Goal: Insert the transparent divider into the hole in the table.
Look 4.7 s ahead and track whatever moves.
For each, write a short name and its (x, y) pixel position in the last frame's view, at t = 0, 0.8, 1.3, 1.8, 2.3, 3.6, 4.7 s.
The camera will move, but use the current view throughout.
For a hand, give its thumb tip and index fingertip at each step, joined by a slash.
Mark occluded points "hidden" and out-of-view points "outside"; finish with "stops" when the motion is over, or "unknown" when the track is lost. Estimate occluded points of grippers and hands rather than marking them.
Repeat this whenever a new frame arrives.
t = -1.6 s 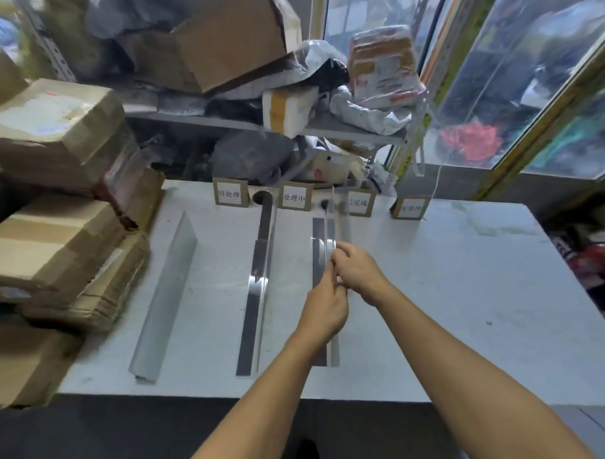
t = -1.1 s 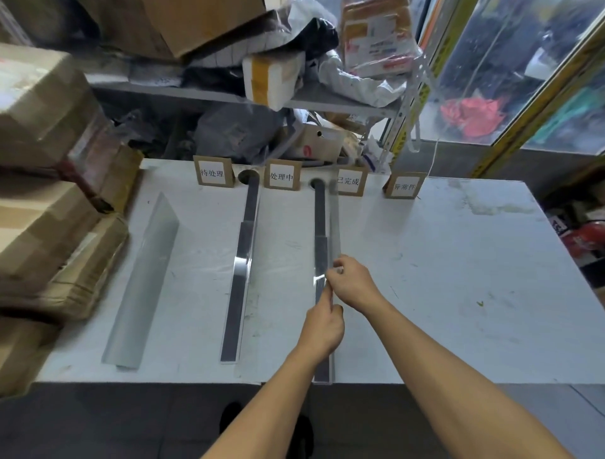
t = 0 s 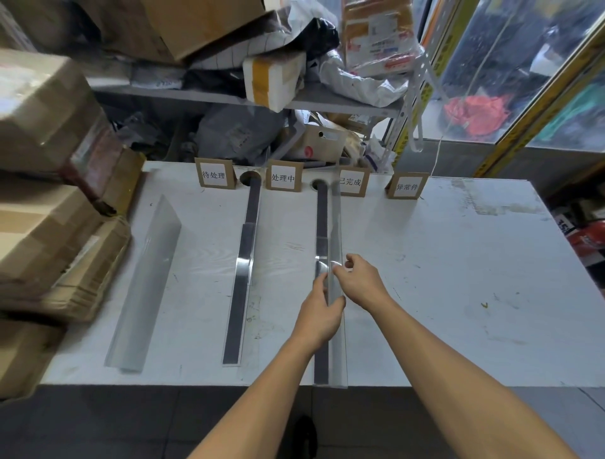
transparent divider with black strip: hidden hidden (138, 276) (109, 234) (299, 144) (394, 230) (386, 230)
left hand: (343, 291)/(324, 266) (140, 241)/(135, 222) (130, 269)/(144, 260) (100, 217)/(99, 192) (317, 148)/(306, 121) (410, 221)/(401, 206) (373, 202)/(371, 183)
right hand: (335, 263)/(348, 253) (163, 238)/(179, 215) (123, 258)/(149, 255) (121, 209)/(147, 204) (309, 104)/(308, 92) (402, 196)/(394, 191) (393, 166)/(396, 157)

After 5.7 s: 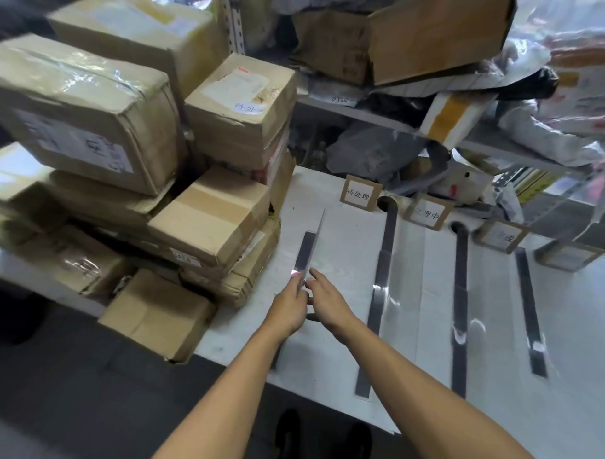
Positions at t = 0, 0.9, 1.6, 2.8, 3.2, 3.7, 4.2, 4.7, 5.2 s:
transparent divider with black strip: (301, 289) (393, 210) (568, 371) (555, 401) (549, 397) (550, 399) (547, 371) stops
left hand: (300, 291)/(303, 271) (406, 216)/(408, 187) outside outside/(604, 376) outside/(597, 374) outside/(600, 371) (595, 342)/(580, 308) (346, 254)/(347, 242) (301, 292)/(304, 270)
right hand: (311, 280)/(309, 267) (424, 194)/(410, 186) outside/(599, 328) outside/(597, 352) (599, 359)/(593, 353) (598, 364)/(591, 364) outside (366, 254)/(365, 240) (306, 270)/(313, 261)

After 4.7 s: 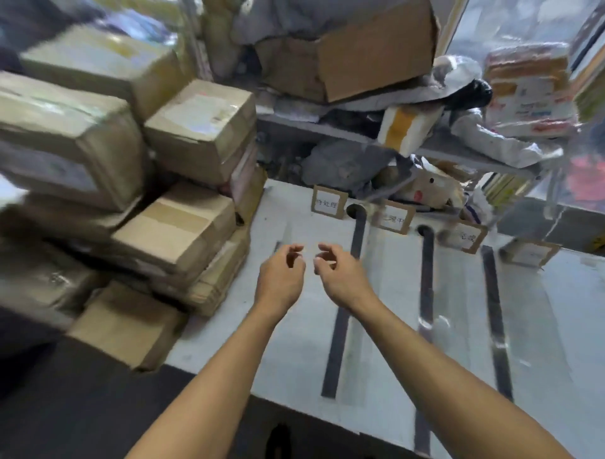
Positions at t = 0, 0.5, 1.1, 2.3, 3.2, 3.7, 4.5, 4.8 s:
transparent divider with black strip: hidden (269, 295) (266, 240) outside (583, 332) (585, 331) (573, 307) (573, 307)
left hand: (298, 257)/(300, 246) (262, 297)/(267, 276) (255, 241)/(255, 219) outside outside outside (569, 254)/(565, 238) (400, 249)/(398, 235)
right hand: (316, 256)/(318, 243) (266, 276)/(276, 267) (278, 261)/(288, 259) outside outside outside (589, 250)/(588, 226) (424, 250)/(422, 229)

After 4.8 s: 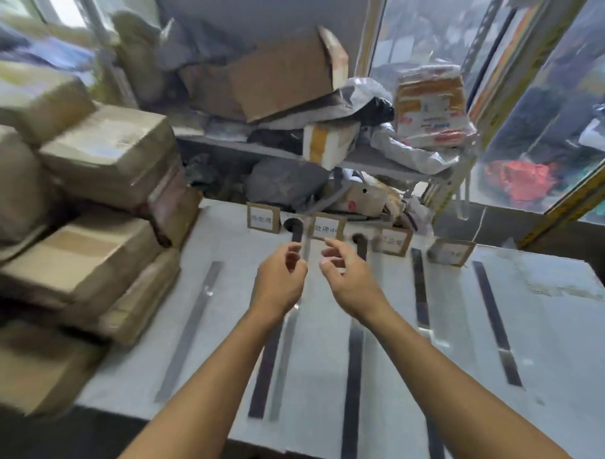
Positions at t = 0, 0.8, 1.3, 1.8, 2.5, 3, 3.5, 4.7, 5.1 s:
transparent divider with black strip: (187, 329) (197, 325) (203, 294) (357, 237) (532, 342) (530, 398) (527, 405) stops
left hand: (303, 259)/(302, 245) (189, 328)/(193, 304) (205, 300)/(201, 271) (391, 251)/(381, 209) outside/(570, 311) (601, 405)/(563, 367) (589, 419)/(557, 376) (602, 430)/(557, 380) (602, 429)/(558, 378)
right hand: (321, 258)/(322, 238) (196, 301)/(205, 284) (204, 274)/(207, 255) (378, 211)/(374, 192) (574, 308)/(553, 294) (562, 369)/(556, 355) (565, 376)/(555, 365) (565, 373)/(565, 372) (562, 373)/(561, 371)

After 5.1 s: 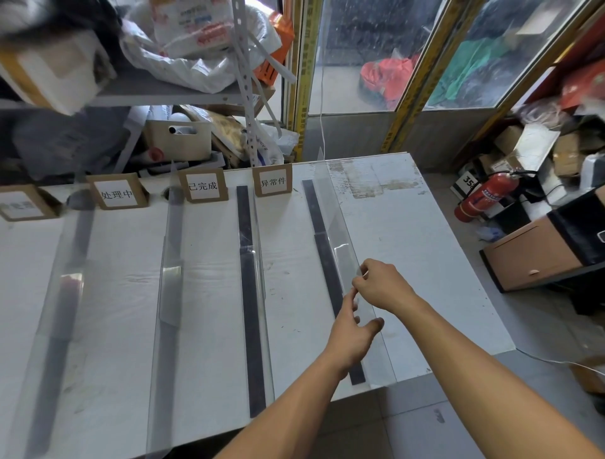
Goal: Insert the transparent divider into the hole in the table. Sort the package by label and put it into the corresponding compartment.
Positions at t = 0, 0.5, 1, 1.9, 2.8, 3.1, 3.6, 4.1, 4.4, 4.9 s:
transparent divider with black strip: (352, 308) (346, 291) stops
small cardboard box with white labels: outside outside outside outside outside outside outside outside outside (2, 259)
left hand: (381, 317)/(354, 282) (368, 305)/(346, 271) (196, 235)/(189, 208) outside outside outside outside outside outside outside
right hand: (356, 276)/(359, 273) (354, 266)/(364, 253) (203, 211)/(212, 185) outside outside outside outside outside outside outside

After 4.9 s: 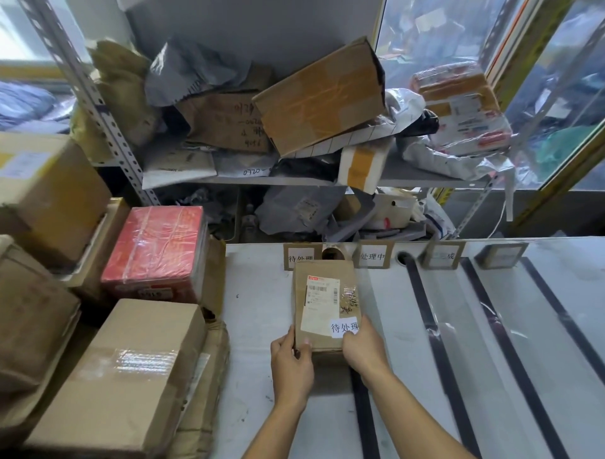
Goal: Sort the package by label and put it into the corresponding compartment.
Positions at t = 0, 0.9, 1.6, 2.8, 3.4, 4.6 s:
small cardboard box with white labels: (326, 306) (323, 296) (320, 302) (294, 305) stops
red taped box: (156, 251) (156, 251) (156, 251) (182, 245) (186, 246) (257, 234)
left hand: (303, 336)/(296, 320) (305, 327)/(296, 312) (278, 297)/(265, 283) (124, 272)/(91, 257) (144, 262)/(118, 261) (208, 259)/(208, 267)
right hand: (352, 336)/(345, 315) (348, 323)/(350, 309) (318, 291)/(322, 272) (172, 257)/(178, 252) (181, 254)/(183, 244) (259, 234)/(303, 205)

